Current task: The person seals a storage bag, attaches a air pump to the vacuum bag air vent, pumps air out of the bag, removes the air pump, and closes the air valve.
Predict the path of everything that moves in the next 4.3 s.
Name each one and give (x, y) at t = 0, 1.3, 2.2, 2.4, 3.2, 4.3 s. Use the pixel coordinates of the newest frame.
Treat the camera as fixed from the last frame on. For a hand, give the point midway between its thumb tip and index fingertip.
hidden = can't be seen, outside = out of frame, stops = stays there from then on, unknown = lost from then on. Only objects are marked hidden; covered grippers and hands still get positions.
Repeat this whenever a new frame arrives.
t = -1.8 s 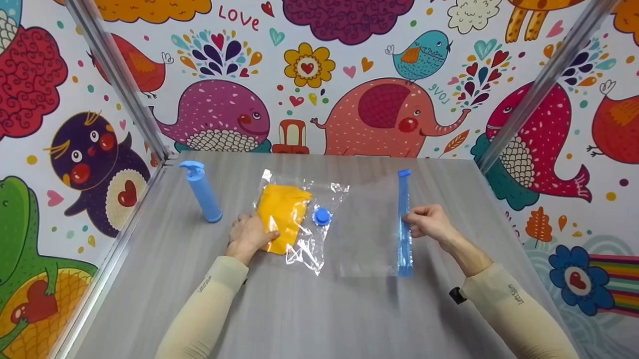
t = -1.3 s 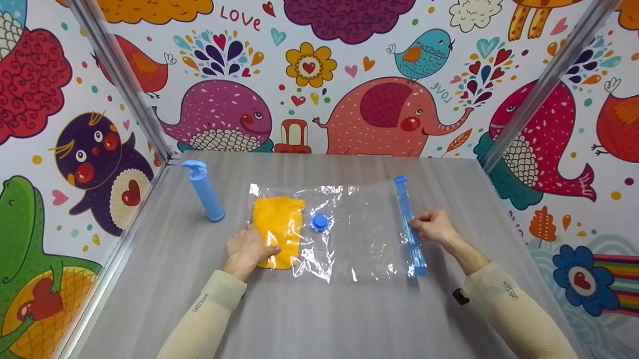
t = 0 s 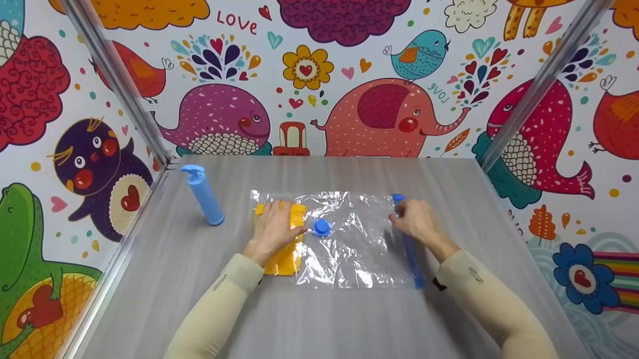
left hand: (298, 220) (316, 232) stops
right hand: (393, 220) (325, 233) (324, 235) (323, 236) (322, 235) (319, 232)

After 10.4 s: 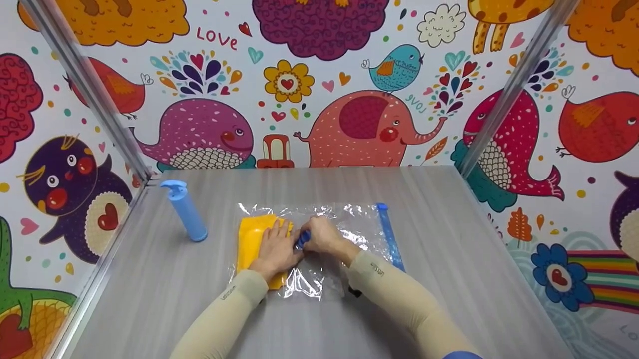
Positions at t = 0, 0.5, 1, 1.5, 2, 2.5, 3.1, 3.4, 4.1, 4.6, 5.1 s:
round blue valve cap: (306, 236) (311, 231) (324, 226) (342, 221) (355, 215) (374, 213) (393, 211) (397, 212) (407, 221) (409, 229) (410, 229)
right hand: (302, 245) (306, 239) (321, 233) (338, 227) (352, 224) (370, 219) (391, 216) (395, 216) (405, 225) (408, 233) (408, 234)

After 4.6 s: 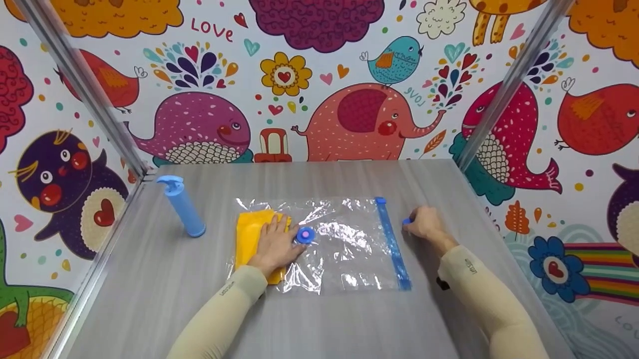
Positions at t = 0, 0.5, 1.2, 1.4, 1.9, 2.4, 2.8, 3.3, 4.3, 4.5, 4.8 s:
right hand: (406, 227) (407, 228) (406, 227) (403, 223) (397, 218) (390, 217) (375, 219) (360, 227) (357, 238) stops

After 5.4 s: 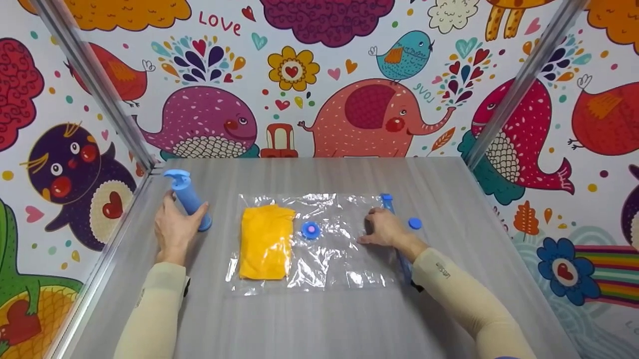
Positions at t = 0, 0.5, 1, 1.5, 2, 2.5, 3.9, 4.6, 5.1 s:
blue hand air pump: (190, 200) (190, 201) (191, 200) (201, 194) (230, 190) (248, 193) (301, 199) (312, 204) (315, 205)
left hand: (187, 201) (188, 198) (190, 199) (202, 194) (233, 192) (253, 194) (305, 204) (316, 206) (319, 208)
right hand: (362, 237) (361, 235) (363, 237) (361, 233) (361, 234) (360, 234) (359, 238) (352, 228) (335, 209)

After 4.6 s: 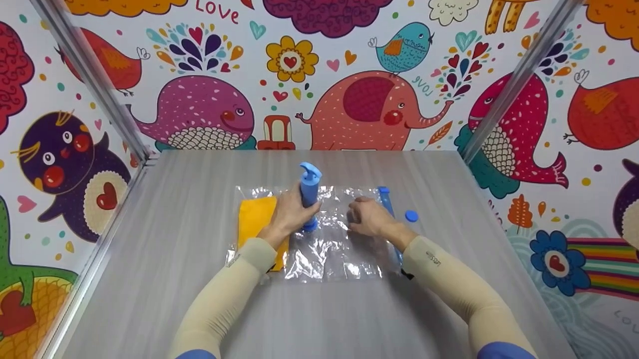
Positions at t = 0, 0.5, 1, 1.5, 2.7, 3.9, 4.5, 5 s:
right hand: (350, 221) (333, 201) (315, 190) (307, 189) stops

